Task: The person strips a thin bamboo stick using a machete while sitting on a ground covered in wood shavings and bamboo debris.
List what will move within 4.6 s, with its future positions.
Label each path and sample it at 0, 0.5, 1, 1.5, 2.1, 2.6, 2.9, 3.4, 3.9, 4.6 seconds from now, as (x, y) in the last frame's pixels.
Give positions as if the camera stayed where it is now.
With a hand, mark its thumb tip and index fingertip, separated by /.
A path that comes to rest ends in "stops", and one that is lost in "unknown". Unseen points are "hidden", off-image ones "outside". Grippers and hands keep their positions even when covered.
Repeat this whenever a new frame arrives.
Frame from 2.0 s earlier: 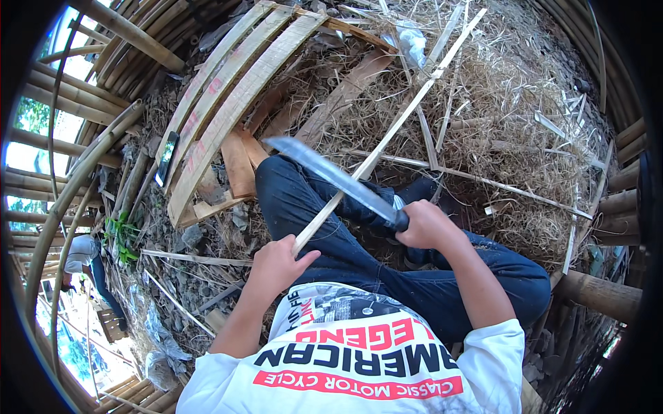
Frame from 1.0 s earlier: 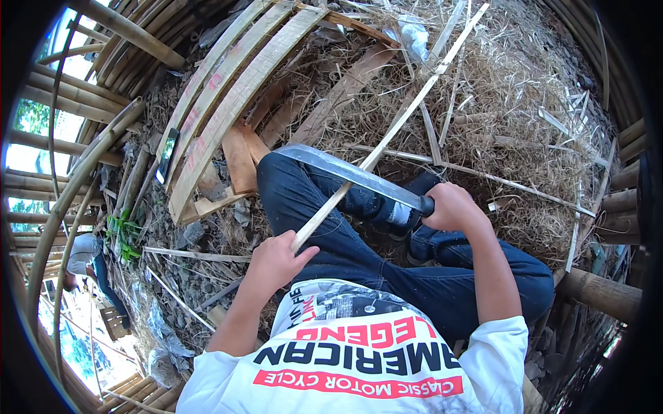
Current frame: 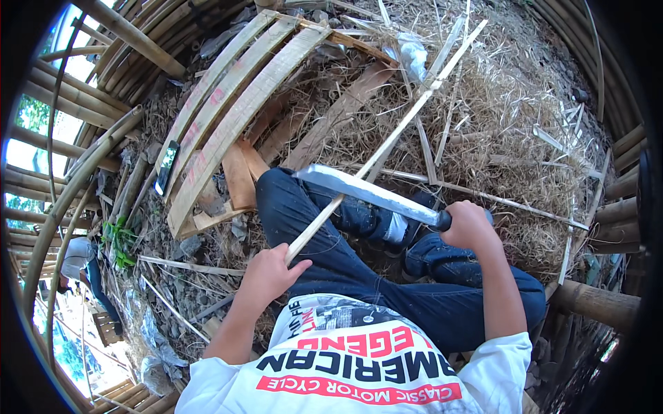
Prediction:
machete with dark handle: (383, 198) (413, 154) (377, 180) (389, 178) (335, 198) (400, 161) (324, 222) (444, 133) (323, 199) (439, 136)
long thin pale bamboo stick: (386, 146) (392, 149) (395, 143) (396, 143) (403, 140) (405, 131) (406, 133) (402, 126) (398, 131) (409, 129)
left hand: (309, 260)/(283, 260) (313, 267)/(289, 266) (310, 264)/(285, 262) (307, 259)/(285, 258) (326, 266)/(300, 262) (319, 257)/(298, 254) (317, 262)/(298, 256) (299, 260)/(283, 257) (293, 256)/(280, 254) (321, 264)/(295, 257)
right hand: (447, 229)/(450, 221) (454, 201)/(457, 196) (435, 214)/(439, 207) (451, 207)/(455, 198) (404, 223)/(407, 214) (454, 200)/(457, 194) (403, 225)/(399, 213) (471, 185)/(474, 184) (392, 224)/(395, 215) (428, 187)/(430, 192)

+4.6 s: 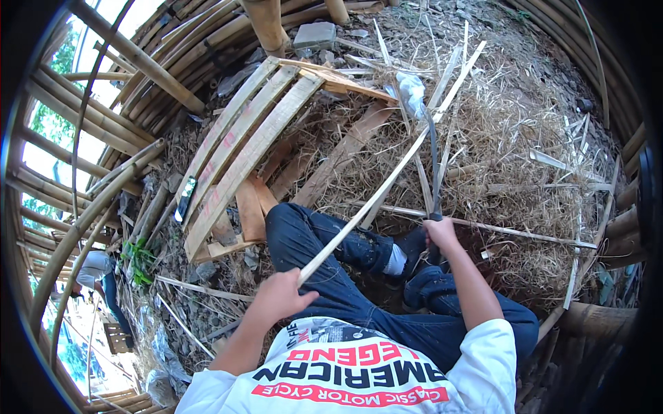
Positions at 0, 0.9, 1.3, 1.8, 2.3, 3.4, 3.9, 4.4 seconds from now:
machete with dark handle: (435, 171) (411, 252) (395, 229) (363, 240) (359, 239) (342, 206) (368, 179) (395, 179)
long thin pale bamboo stick: (399, 169) (370, 150) (391, 162) (394, 162) (394, 165) (371, 176) (391, 165) (397, 169)
left hand: (316, 293)/(294, 285) (285, 255)/(267, 251) (317, 276)/(298, 270) (317, 281)/(296, 275) (319, 284)/(298, 278) (283, 297)/(265, 290) (306, 290)/(288, 282) (299, 301)/(287, 295)
right hand: (425, 221)/(427, 226) (405, 289)/(401, 290) (371, 290)/(376, 284) (369, 303)/(372, 298) (376, 308)/(375, 302) (409, 238)/(407, 228) (397, 234)/(402, 227) (438, 218)/(440, 213)

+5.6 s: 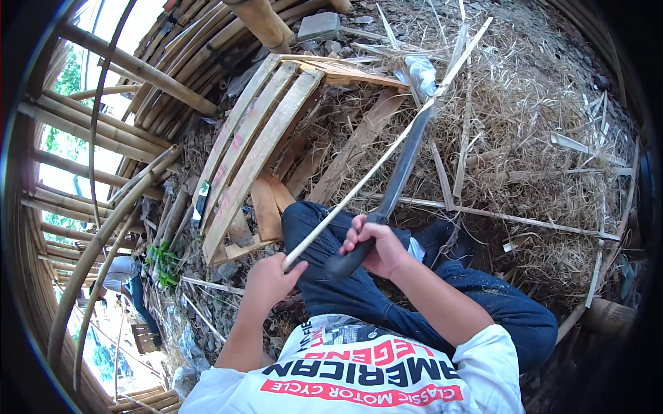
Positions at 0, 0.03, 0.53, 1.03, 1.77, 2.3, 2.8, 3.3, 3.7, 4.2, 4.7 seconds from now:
machete with dark handle: (396, 184) (392, 189) (316, 205) (339, 261) (373, 255) (432, 209) (419, 203) (396, 228) (399, 213) (396, 208) (407, 187)
long thin pale bamboo stick: (395, 145) (394, 144) (388, 151) (409, 191) (420, 189) (422, 182) (425, 180) (425, 181) (426, 179) (425, 172) (427, 170)
left hand: (304, 262)/(283, 268) (301, 260)/(280, 265) (301, 259)/(284, 266) (340, 295)/(344, 316) (366, 294)/(355, 314) (366, 297)/(355, 315) (363, 298)/(353, 315) (361, 299)/(352, 316) (360, 299)/(351, 316) (354, 292)/(346, 308) (349, 297)/(341, 312)
right hand: (359, 236)/(358, 227) (356, 240)/(355, 231) (374, 251)/(371, 243) (401, 274)/(411, 263) (439, 269)/(444, 261) (479, 248)/(484, 244) (473, 240)/(477, 236) (462, 250)/(466, 243) (456, 248)/(461, 243) (456, 234)/(460, 225) (457, 228)/(463, 224)

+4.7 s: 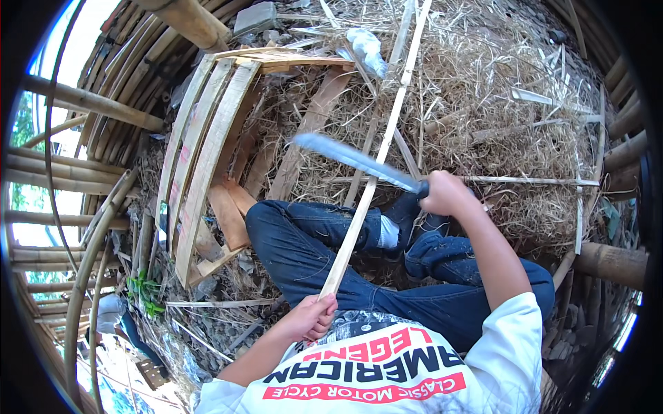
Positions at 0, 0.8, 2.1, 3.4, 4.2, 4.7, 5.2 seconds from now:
machete with dark handle: (368, 166) (361, 163) (358, 166) (371, 132) (375, 130) (373, 130) (392, 131)
long thin pale bamboo stick: (385, 145) hidden (383, 133) (379, 128) stops
right hand: (428, 199)/(433, 194) (425, 182)/(432, 175) (417, 180)/(421, 172) (418, 167)/(424, 161) (427, 159)/(432, 153) (424, 151)/(428, 145) (412, 176)/(421, 174)

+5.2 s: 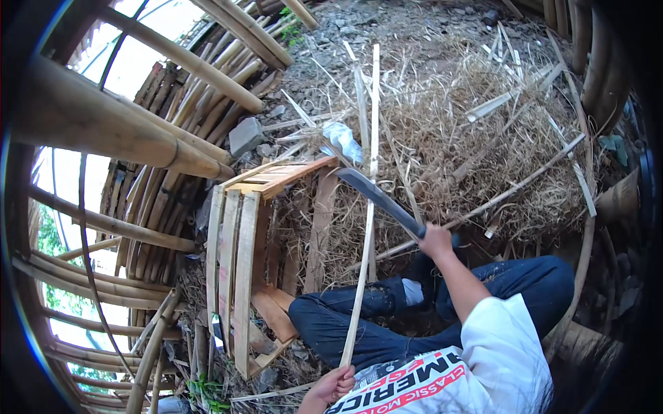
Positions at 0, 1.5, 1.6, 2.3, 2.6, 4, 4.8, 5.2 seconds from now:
machete with dark handle: (387, 204) (397, 207) (398, 208) (400, 207) (398, 207) (360, 239) (358, 304) (378, 179)
left hand: (346, 362)/(345, 375) (361, 349)/(357, 362) (360, 350)/(357, 362) (361, 348)/(357, 361) (360, 349)/(357, 361) (354, 360)/(353, 372) (349, 364)/(348, 377) (349, 364)/(347, 378)
right hand: (417, 234)/(426, 229) (421, 243)/(434, 240) (423, 243)/(431, 239) (423, 243)/(431, 236) (424, 243)/(431, 238) (400, 256)/(405, 248) (404, 279)/(405, 271) (415, 211)/(419, 208)

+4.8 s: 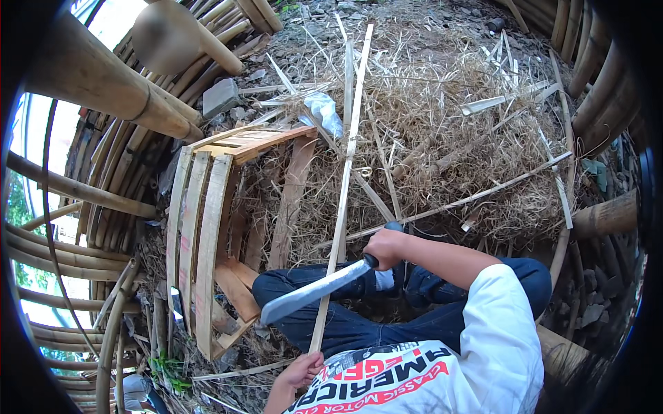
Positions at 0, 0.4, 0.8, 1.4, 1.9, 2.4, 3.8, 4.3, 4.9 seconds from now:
machete with dark handle: (326, 286) (358, 156) (348, 186) (295, 282) (311, 301) (361, 191) (318, 208) (341, 177) (356, 162)
long thin pale bamboo stick: (346, 186) (347, 182) (346, 187) (345, 197) (345, 203) (348, 200) (343, 191) stops
left hand: (317, 348)/(316, 363) (316, 349)/(315, 363) (318, 347)/(317, 361) (321, 348)/(322, 361) (326, 347)/(320, 359) (327, 347)/(322, 362) (311, 359)/(306, 362) (310, 368)/(305, 367) (315, 368)/(309, 369)
right hand: (376, 263)/(378, 255) (393, 194)/(397, 191) (374, 227)/(380, 221) (352, 290)/(354, 279) (370, 289)/(370, 281) (401, 226)/(404, 221) (371, 232)/(373, 227) (385, 209)/(388, 206) (380, 212)/(387, 211)

